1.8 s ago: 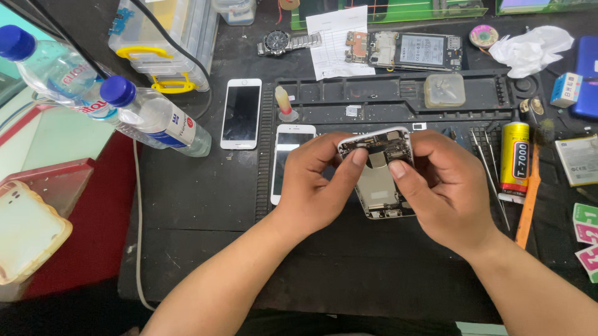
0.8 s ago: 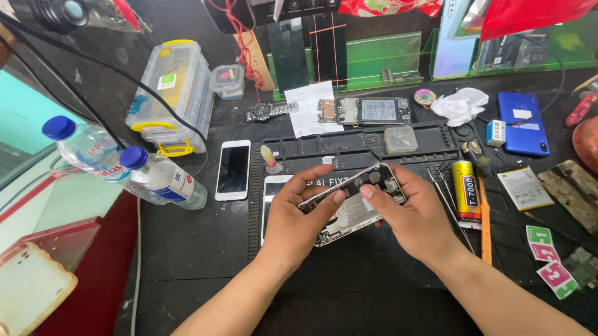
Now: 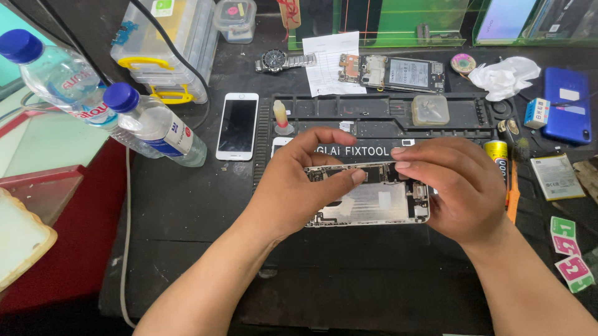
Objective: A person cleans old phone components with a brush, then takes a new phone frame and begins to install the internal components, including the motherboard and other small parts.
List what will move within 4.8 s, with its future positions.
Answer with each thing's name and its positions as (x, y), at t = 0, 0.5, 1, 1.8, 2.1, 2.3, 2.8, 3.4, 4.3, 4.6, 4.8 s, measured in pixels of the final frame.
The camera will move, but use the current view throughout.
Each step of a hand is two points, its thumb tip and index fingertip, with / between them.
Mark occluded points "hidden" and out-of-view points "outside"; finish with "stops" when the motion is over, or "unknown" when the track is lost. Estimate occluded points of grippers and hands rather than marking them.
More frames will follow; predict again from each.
open white phone frame with motherboard: (367, 194) (367, 198) (368, 200) (361, 190) (352, 156) (351, 171) (375, 197) (372, 216) (376, 223) (377, 227) (378, 229)
metal tweezers: (485, 194) (485, 194) (485, 194) (485, 194) (485, 194) (485, 194) (492, 185) (484, 139) (453, 203) stops
left hand: (362, 180)/(355, 155) (363, 183)/(357, 156) (363, 185)/(358, 155) (353, 173)/(355, 149) (342, 159)/(346, 135) (343, 168)/(351, 145) (373, 182)/(389, 160) (365, 203)/(399, 191) (369, 189)/(392, 195) (359, 203)/(381, 196) (361, 202)/(382, 196)
right hand: (394, 190)/(404, 172) (398, 184)/(394, 178) (403, 181)/(395, 179) (410, 167)/(421, 154) (511, 136)/(517, 133) (479, 188)/(491, 204) (488, 173)/(497, 184) (536, 163)/(507, 139) (451, 219)/(452, 207) (449, 218)/(450, 211) (453, 219)/(455, 211)

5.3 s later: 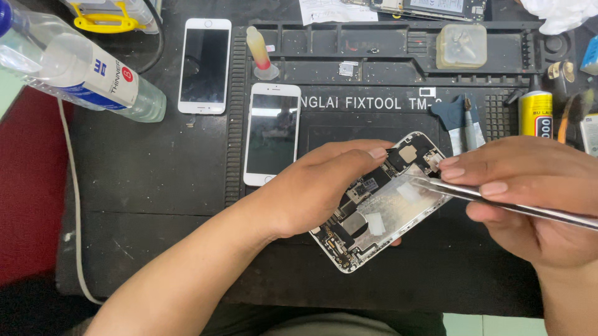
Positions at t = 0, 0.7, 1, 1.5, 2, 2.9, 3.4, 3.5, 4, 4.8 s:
open white phone frame with motherboard: (383, 203) (386, 204) (386, 206) (387, 207) (388, 205) (388, 204) (368, 184) (364, 178) (363, 192) (416, 168)
metal tweezers: (506, 204) (507, 195) (507, 200) (507, 202) (507, 201) (508, 203) (459, 124) (447, 180) (456, 200) hidden
left hand: (368, 163)/(396, 160) (373, 163)/(398, 164) (357, 187)/(390, 167) (396, 198)/(428, 185) (400, 194)/(427, 189) (399, 176)/(407, 198) (376, 156)/(378, 183) (371, 149)/(377, 176) (369, 159)/(399, 175) (367, 130)/(404, 102)
right hand: (479, 209)/(488, 192) (482, 197)/(486, 188) (481, 203)/(489, 190) (480, 206)/(485, 193) (477, 201)/(481, 191) (470, 203)/(475, 191) (454, 150)/(458, 136) (427, 186)/(456, 184) (419, 227)/(433, 162) (438, 224)/(475, 165)

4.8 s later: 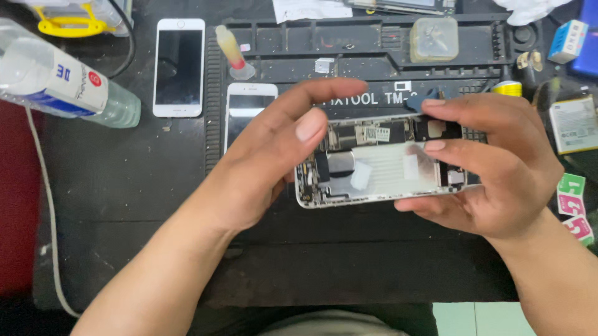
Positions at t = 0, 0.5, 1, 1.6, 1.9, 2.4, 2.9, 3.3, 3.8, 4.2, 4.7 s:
open white phone frame with motherboard: (381, 161) (321, 160) (319, 153) (326, 152) (337, 133) (329, 131) (331, 131) (331, 133) (332, 139) stops
left hand: (321, 126)/(366, 97) (344, 154)/(346, 123) (340, 145)/(350, 123) (352, 150)/(355, 115) (377, 170)/(382, 131) (361, 163)/(358, 116) (368, 163)/(366, 117) (371, 168)/(362, 108) (380, 182)/(360, 107) (375, 182)/(395, 154) (380, 187)/(397, 145)
right hand: (408, 215)/(440, 155) (362, 248)/(391, 175) (359, 246)/(360, 167) (359, 249)/(372, 165) (362, 228)/(380, 153) (350, 224)/(373, 149) (357, 225)/(379, 157) (362, 228)/(382, 156) (375, 232)/(389, 163) (366, 231)/(388, 177) (367, 231)/(398, 179)

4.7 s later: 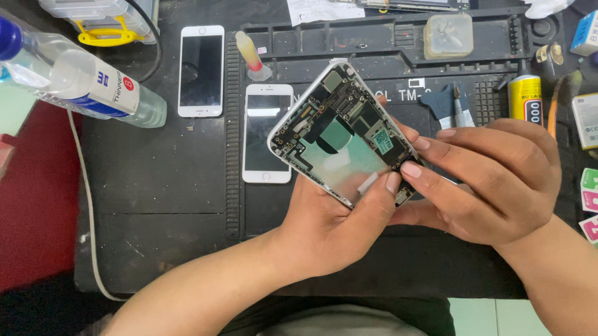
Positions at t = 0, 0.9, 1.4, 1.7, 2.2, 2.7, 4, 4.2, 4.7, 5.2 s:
open white phone frame with motherboard: (344, 135) (344, 132) (342, 131) (343, 132) (339, 131) (350, 136) (343, 124) stops
left hand: (392, 180)/(408, 140) (386, 177)/(406, 141) (386, 177)/(408, 144) (380, 171)/(404, 140) (376, 165)/(399, 138) (379, 172)/(400, 135) (384, 168)/(406, 130) (383, 169)/(404, 129) (383, 168)/(415, 144) (381, 170)/(406, 133)
right hand: (380, 224)/(411, 173) (385, 213)/(411, 168) (387, 220)/(404, 166) (382, 211)/(402, 161) (382, 207)/(407, 162) (380, 191)/(404, 158) (381, 204)/(400, 157) (383, 211)/(403, 157) (378, 203)/(413, 164) (385, 189)/(406, 166)

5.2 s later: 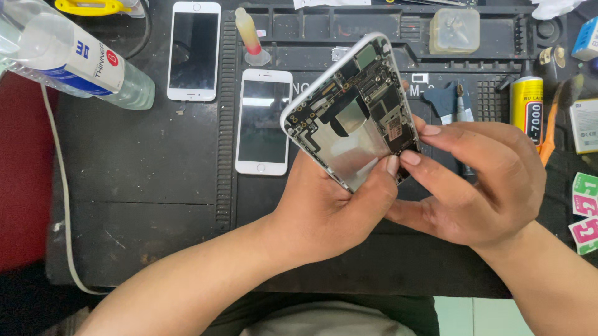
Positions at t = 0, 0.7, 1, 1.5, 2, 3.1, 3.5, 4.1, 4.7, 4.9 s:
left hand: (390, 164)/(418, 127) (396, 172)/(421, 128) (395, 174)/(419, 124) (397, 170)/(419, 132) (398, 165)/(405, 110) (395, 169)/(406, 122) (394, 165)/(416, 126) (399, 170)/(427, 138) (399, 173)/(423, 136) (401, 172)/(429, 142)
right hand: (387, 185)/(412, 162) (386, 201)/(416, 166) (384, 207)/(417, 167) (379, 217)/(410, 163) (378, 217)/(406, 164) (380, 216)/(411, 164) (378, 211)/(409, 161) (381, 212)/(412, 163) stops

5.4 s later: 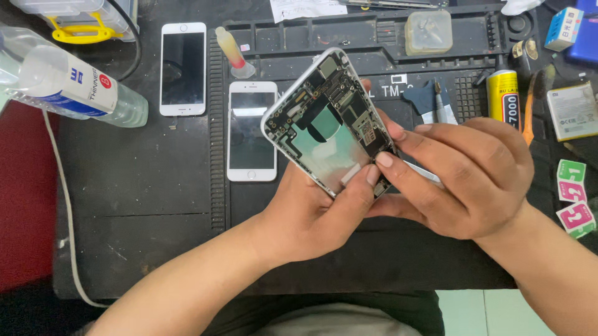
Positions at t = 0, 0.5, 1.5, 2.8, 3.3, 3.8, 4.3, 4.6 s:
open white phone frame with motherboard: (330, 126) (330, 125) (328, 126) (327, 117) (324, 117) (336, 115) (348, 121) (356, 125)
left hand: (374, 175)/(398, 137) (372, 171)/(395, 130) (372, 172)/(357, 92) (377, 156)/(381, 126) (372, 159)/(365, 130) (365, 138)/(394, 113) (372, 140)/(395, 108) (329, 110)/(339, 63)
right hand: (362, 217)/(383, 162) (363, 210)/(389, 163) (372, 213)/(385, 149) (398, 173)/(398, 149) (375, 186)/(387, 168) (393, 151)/(391, 147) (392, 137)/(368, 133) (396, 129)/(373, 132)

